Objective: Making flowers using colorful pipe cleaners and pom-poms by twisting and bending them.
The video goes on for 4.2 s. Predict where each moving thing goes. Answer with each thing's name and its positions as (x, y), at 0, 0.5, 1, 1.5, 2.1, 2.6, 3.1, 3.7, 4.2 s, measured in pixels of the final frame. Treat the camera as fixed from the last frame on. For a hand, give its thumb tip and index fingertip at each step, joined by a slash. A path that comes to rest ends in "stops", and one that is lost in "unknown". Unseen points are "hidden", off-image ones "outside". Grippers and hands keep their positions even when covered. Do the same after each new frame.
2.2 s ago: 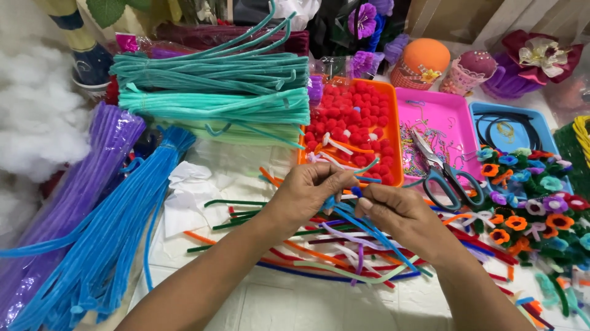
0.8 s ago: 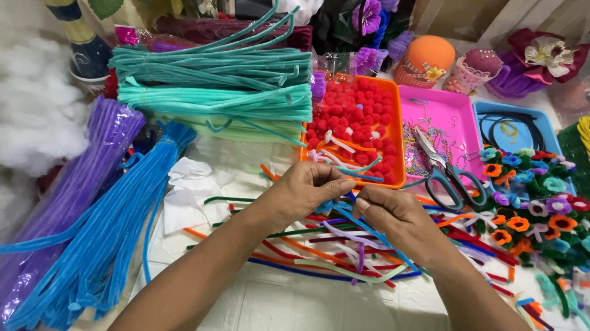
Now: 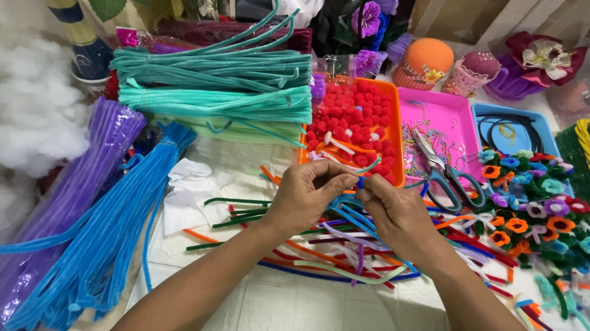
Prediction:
blue pipe cleaner flower: (355, 188) (357, 189) (358, 188) (343, 203) (343, 188) (361, 182) (364, 185) (359, 178) (359, 181)
left hand: (352, 179)/(352, 179) (356, 184)/(360, 182) (355, 179)/(358, 176) (355, 191)/(351, 186) (343, 169)/(343, 179) (352, 189)/(356, 173) (356, 204)/(361, 174) (358, 191)/(359, 170) (360, 195)/(358, 175)
right hand: (366, 193)/(366, 203) (362, 194)/(362, 208) (368, 189)/(367, 204) (361, 194)/(366, 210) (355, 202)/(354, 198) (369, 187)/(362, 195) (373, 189)/(365, 198) (369, 186)/(361, 200) (366, 188)/(365, 207)

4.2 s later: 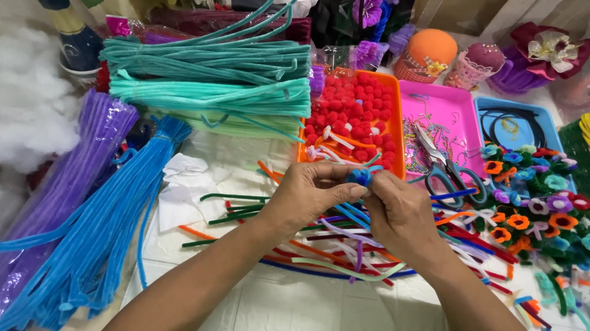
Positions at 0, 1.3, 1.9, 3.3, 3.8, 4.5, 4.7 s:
blue pipe cleaner flower: (360, 177) (354, 181) (355, 194) (363, 190) (371, 209) (375, 176) (366, 181)
left hand: (361, 191)/(359, 171) (350, 187)/(354, 172) (352, 194)/(357, 184) (358, 180)/(364, 181) (365, 208)/(366, 197) (357, 190)/(365, 170) (367, 199)/(370, 179)
right hand: (367, 184)/(366, 203) (358, 183)/(361, 193) (365, 192)/(361, 204) (382, 192)/(368, 189) (378, 185)/(364, 191) (392, 188)/(373, 196) (382, 196)/(362, 192)

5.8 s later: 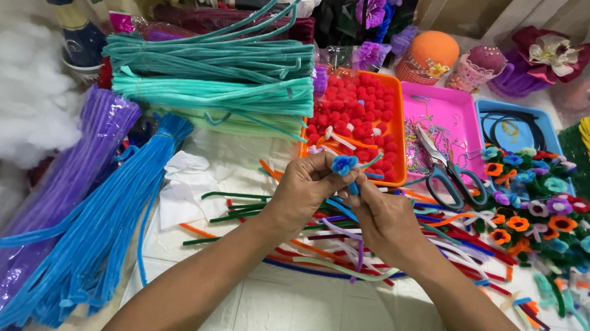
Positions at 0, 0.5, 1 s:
blue pipe cleaner flower: (345, 166) (333, 156) (312, 187)
left hand: (358, 173)/(351, 178) (347, 161)/(341, 164) (323, 195)/(325, 186)
right hand: (355, 199)/(349, 189) (367, 188)/(343, 180) (386, 236)/(377, 238)

